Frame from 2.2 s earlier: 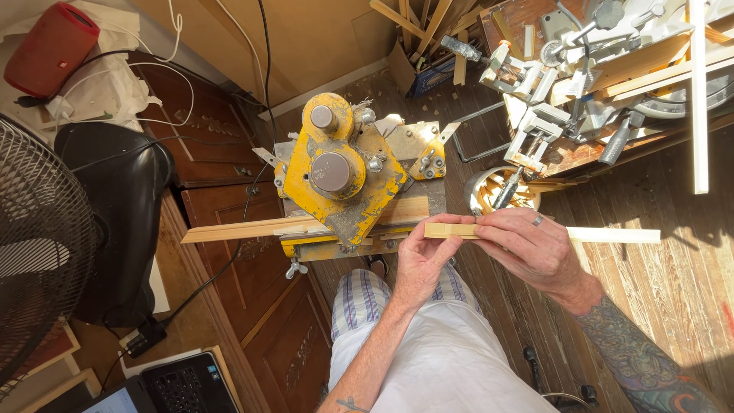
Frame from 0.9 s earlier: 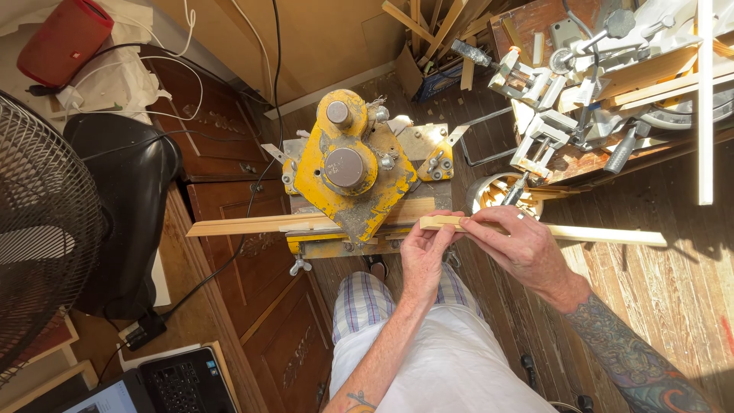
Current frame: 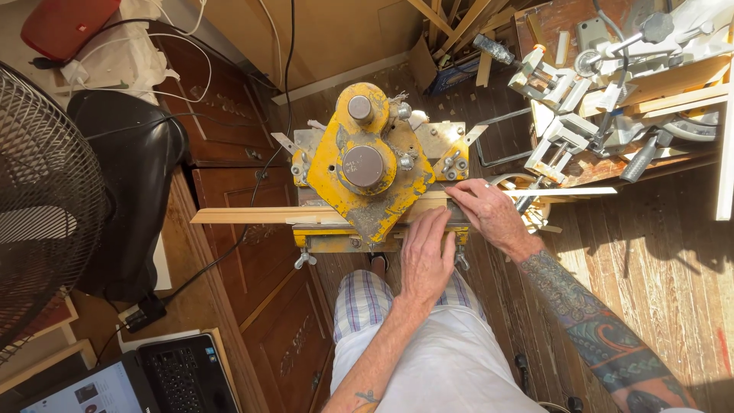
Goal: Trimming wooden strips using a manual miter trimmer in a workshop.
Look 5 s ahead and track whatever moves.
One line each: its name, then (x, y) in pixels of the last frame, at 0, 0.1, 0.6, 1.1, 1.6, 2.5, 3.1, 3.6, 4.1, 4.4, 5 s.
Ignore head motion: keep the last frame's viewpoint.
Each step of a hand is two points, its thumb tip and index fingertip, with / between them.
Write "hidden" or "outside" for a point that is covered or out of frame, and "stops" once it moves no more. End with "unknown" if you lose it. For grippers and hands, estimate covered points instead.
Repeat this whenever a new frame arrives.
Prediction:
thin pale wooden strip: (518, 193) (518, 193) (509, 194) (505, 191) (502, 193) (496, 194) (497, 192) (495, 193) (494, 192) (493, 191) (503, 192)
left hand: (451, 231)/(450, 209) (446, 228)/(446, 207) (448, 227)/(439, 202) (454, 233)/(437, 192) stops
right hand: (458, 200)/(450, 192) (456, 200)/(446, 194) (453, 202)/(437, 197) (452, 199)/(433, 192) (453, 194)/(433, 188) (468, 141)/(463, 134) (457, 184)/(444, 162) (471, 156)/(447, 129) (481, 163)/(482, 122) (483, 137)/(475, 129) (454, 225)/(431, 182)

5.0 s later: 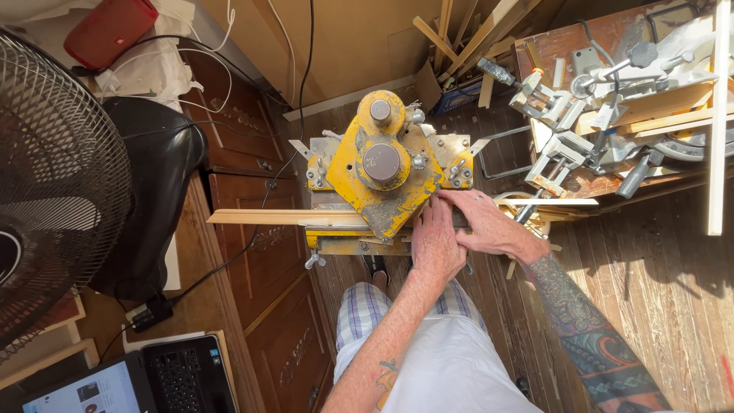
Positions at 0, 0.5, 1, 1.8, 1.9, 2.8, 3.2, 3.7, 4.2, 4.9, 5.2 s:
thin pale wooden strip: (505, 202) (503, 202) (503, 205) (505, 209) (506, 209) (513, 201) (511, 203) (507, 207) (505, 208) (519, 201) (538, 196)
left hand: (461, 237)/(442, 198) (452, 252)/(442, 202) (394, 281)/(389, 249) (337, 237)/(339, 227) (336, 238)/(339, 228) (337, 236)/(339, 227) (338, 238)/(340, 230) (337, 236)/(339, 227) (337, 236)/(339, 226) (366, 263)/(362, 244) (446, 261)/(437, 245)
right hand: (459, 231)/(437, 191) (434, 228)/(431, 194) (416, 234)/(430, 198) (412, 243)/(430, 200) (411, 244)/(429, 202) (417, 239)/(435, 200) (416, 242)/(432, 203) (414, 243)/(431, 203) (414, 243)/(432, 203) (474, 209)/(446, 199) (476, 208)/(461, 200)

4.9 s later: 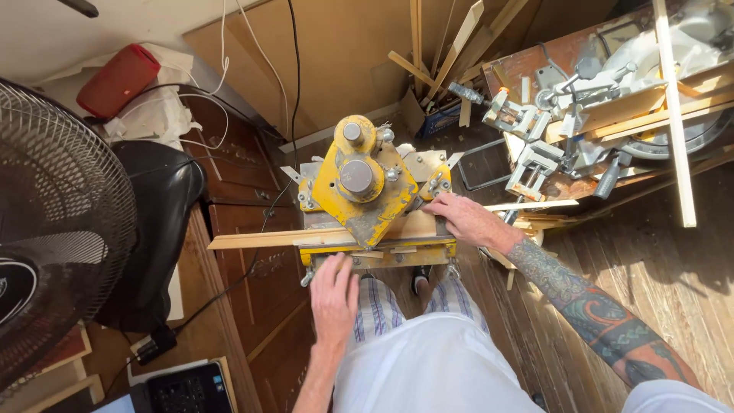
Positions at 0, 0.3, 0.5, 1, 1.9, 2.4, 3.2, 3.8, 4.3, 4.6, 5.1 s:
thin pale wooden strip: (493, 208) (508, 201) (513, 227) (523, 249) (535, 251) (535, 251) (529, 248) (499, 208) (488, 206) stops
left hand: (354, 276)/(349, 258) (429, 268)/(420, 255) (450, 238)/(440, 225) (450, 247)/(448, 226) (456, 252)/(455, 234) (454, 252)/(453, 234) (445, 241)/(442, 224) (453, 249)/(438, 235) (436, 245)/(428, 227) (429, 244)/(424, 227) (430, 243)/(423, 228)
right hand: (453, 219)/(425, 211) (454, 217)/(439, 211) (457, 237)/(446, 228) (466, 243)/(454, 242) (476, 246)/(470, 249) (473, 246)/(466, 251) (464, 244)/(452, 237) (441, 216)/(431, 210) (436, 213)/(428, 213) (439, 213)/(429, 214) (434, 212)/(420, 212)

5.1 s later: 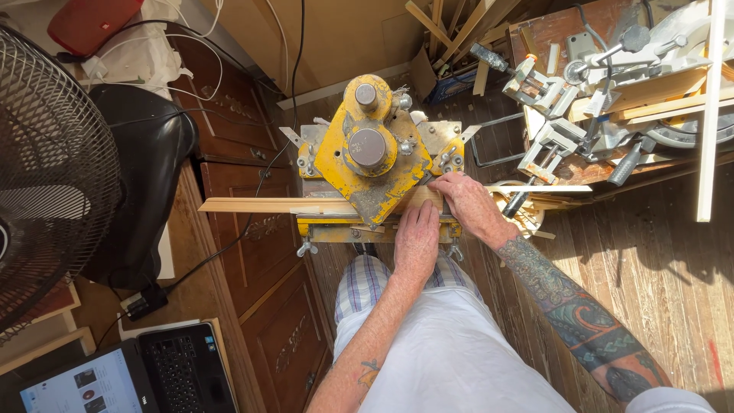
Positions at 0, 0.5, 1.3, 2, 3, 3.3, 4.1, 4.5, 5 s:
left hand: (438, 223)/(432, 208) (440, 225)/(430, 198) (439, 222)/(431, 196) (431, 226)/(429, 194) (501, 151)/(492, 132) (483, 231)/(485, 205) (330, 234)/(329, 219) (337, 226)/(341, 220) (336, 224)/(342, 218)
right hand: (445, 191)/(430, 190) (440, 193)/(427, 192) (440, 191)/(428, 191) (435, 227)/(428, 191) (435, 218)/(435, 184) (424, 224)/(428, 187) (413, 227)/(427, 188) stops

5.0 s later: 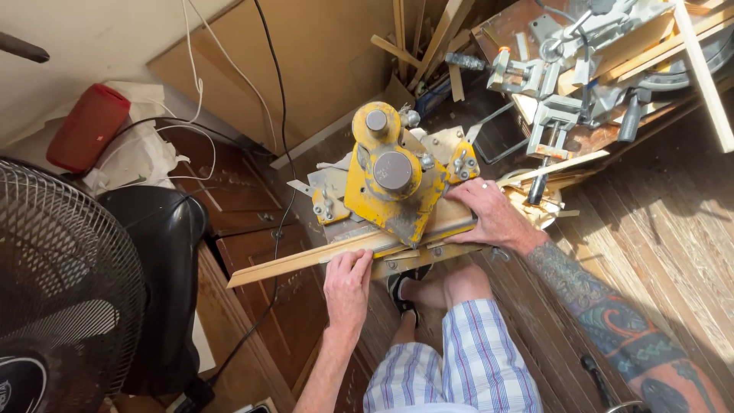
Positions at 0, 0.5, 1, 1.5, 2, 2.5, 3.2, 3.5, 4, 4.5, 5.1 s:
thin pale wooden strip: (523, 177) (520, 182) (519, 188) (516, 187) (519, 181) (538, 180) (561, 196) (567, 196) (576, 196) (579, 197) (583, 198)
left hand: (368, 262)/(372, 254) (370, 264)/(374, 258) (371, 266)/(374, 261) (370, 263)/(373, 258) (418, 277)/(419, 268) (478, 243)/(467, 233) (494, 224)/(483, 206) (499, 226)/(488, 208) (503, 227)/(493, 209) stops
right hand: (445, 242)/(447, 198) (445, 244)/(445, 200) (445, 248)/(447, 203) (443, 248)/(445, 201) (471, 200)/(450, 198) (486, 201)/(465, 196) (514, 218)/(499, 215) (518, 219)/(507, 218) (525, 216)/(514, 220) (527, 213)/(520, 219) (531, 216)/(525, 221)

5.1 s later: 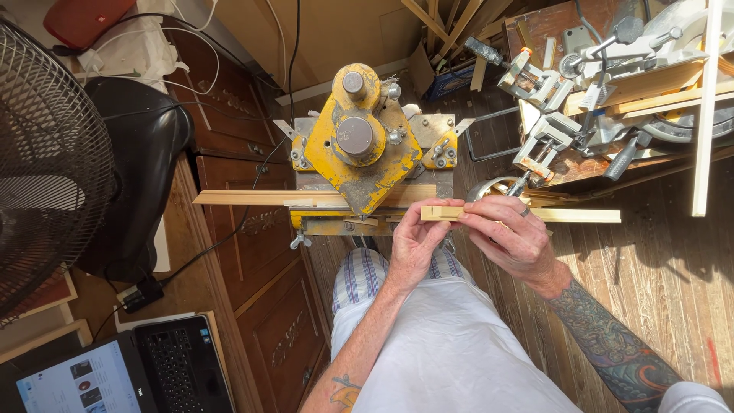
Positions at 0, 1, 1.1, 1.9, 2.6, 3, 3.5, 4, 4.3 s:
thin pale wooden strip: (521, 215) (521, 216) (522, 216) (522, 213) (527, 211) (516, 206) (503, 189) (499, 179) (492, 179)
left hand: (447, 222)/(446, 203) (445, 221)/(444, 201) (445, 220)/(444, 200) (447, 217)/(445, 197) (446, 213)/(445, 195) (439, 203)/(431, 189) (445, 217)/(431, 197) (442, 207)/(429, 186) (445, 209)/(426, 184)
right hand: (470, 217)/(461, 220) (465, 218)/(456, 219) (466, 218)/(456, 219) (466, 216)/(456, 216) (464, 218)/(452, 212) (463, 215)/(445, 202) (449, 194)/(435, 183) (443, 187)/(429, 182) (445, 187)/(425, 183)

